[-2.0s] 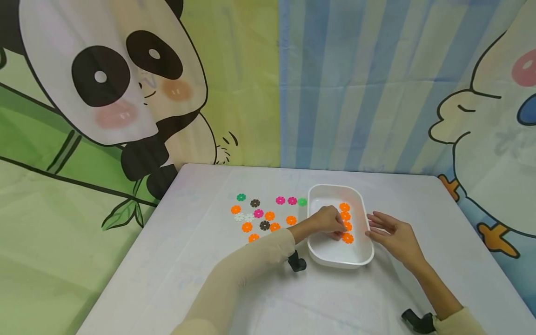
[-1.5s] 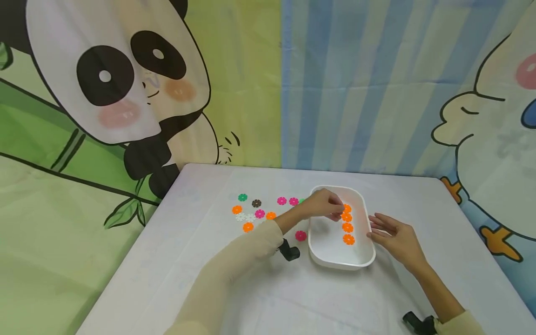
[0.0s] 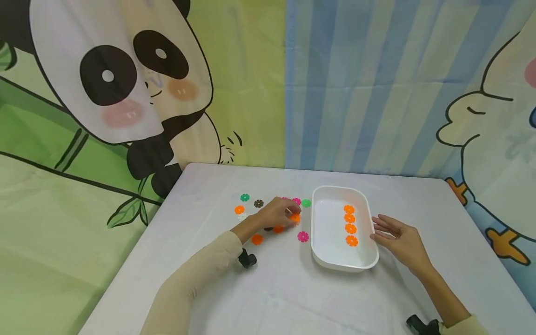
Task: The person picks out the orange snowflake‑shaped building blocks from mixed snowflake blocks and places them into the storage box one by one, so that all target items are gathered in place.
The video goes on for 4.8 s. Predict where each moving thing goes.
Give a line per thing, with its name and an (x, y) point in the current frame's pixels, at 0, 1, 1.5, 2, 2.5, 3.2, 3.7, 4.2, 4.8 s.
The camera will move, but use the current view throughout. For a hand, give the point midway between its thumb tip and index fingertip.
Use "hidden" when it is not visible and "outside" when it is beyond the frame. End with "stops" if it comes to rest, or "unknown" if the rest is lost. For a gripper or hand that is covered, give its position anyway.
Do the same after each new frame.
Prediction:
orange snowflake block: (295, 219) (337, 228) (348, 241) (352, 247) (354, 251) stops
left hand: (297, 219) (339, 231) (351, 245) (354, 251) (357, 256) (359, 246) (323, 208) (279, 209) (275, 219)

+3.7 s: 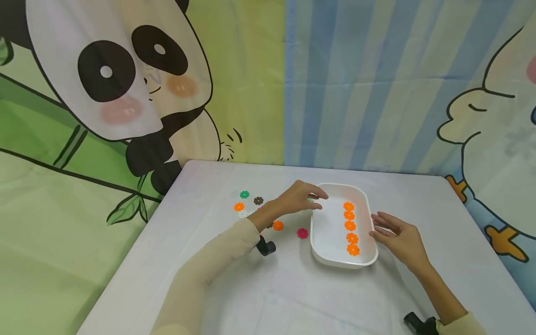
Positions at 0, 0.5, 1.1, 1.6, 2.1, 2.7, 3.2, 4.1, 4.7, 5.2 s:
orange snowflake block: (273, 214) (273, 214) (273, 214) (271, 212) (269, 212) (269, 211) (280, 205) (331, 198) (338, 203) (339, 203)
left hand: (323, 205) (279, 206) (274, 216) (274, 216) (270, 216) (270, 216) (280, 208) (331, 201) (339, 205) (336, 205)

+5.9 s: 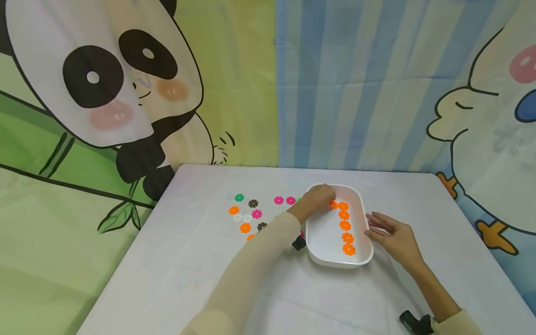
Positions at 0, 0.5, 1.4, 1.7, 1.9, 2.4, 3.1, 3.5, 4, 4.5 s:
orange snowflake block: (234, 210) (234, 210) (234, 210) (234, 210) (232, 210) (230, 211) (241, 200) (267, 198) (300, 200) (322, 205)
left hand: (330, 205) (333, 202) (252, 201) (236, 211) (233, 213) (232, 214) (242, 203) (267, 201) (300, 201) (324, 207)

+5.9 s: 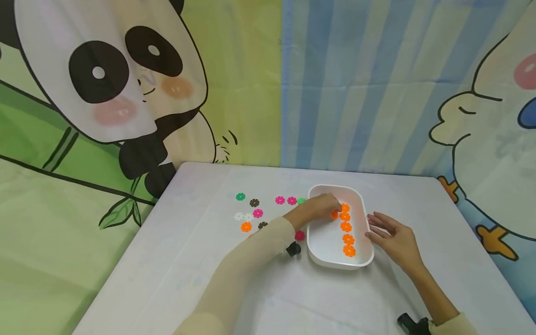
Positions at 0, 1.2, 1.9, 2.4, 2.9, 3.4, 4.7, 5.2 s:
orange snowflake block: (274, 228) (274, 228) (274, 228) (274, 228) (273, 229) (279, 222) (337, 220) (335, 223)
left hand: (336, 217) (306, 192) (271, 216) (275, 230) (275, 230) (280, 223) (339, 224) (338, 228)

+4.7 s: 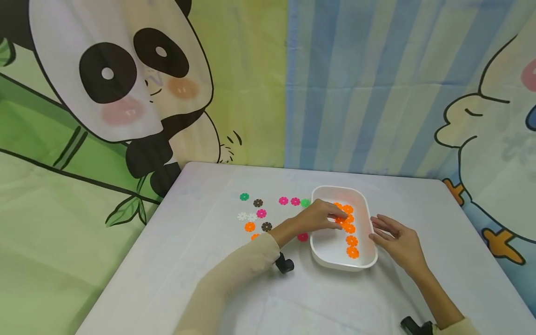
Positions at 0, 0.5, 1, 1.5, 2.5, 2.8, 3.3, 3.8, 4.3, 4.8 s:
orange snowflake block: (250, 227) (250, 227) (250, 227) (250, 227) (250, 227) (250, 227) (249, 227) (249, 227) (249, 227) (260, 216)
left hand: (343, 225) (342, 229) (342, 231) (341, 231) (294, 209) (264, 223) (251, 231) (250, 232) (248, 229) (258, 218)

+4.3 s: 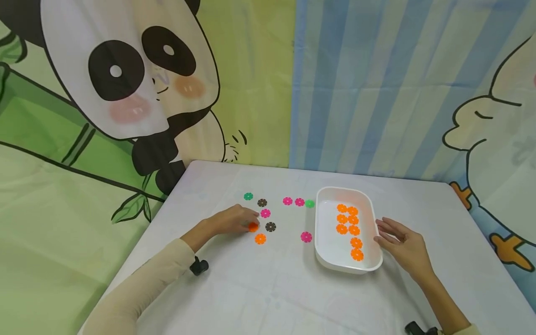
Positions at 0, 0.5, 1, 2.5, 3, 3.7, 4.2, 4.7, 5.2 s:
orange snowflake block: (253, 227) (265, 216) (294, 212) (343, 240) stops
left hand: (252, 229) (263, 218) (292, 214) (346, 242) (345, 242) (327, 227) (270, 233) (259, 242) (260, 241)

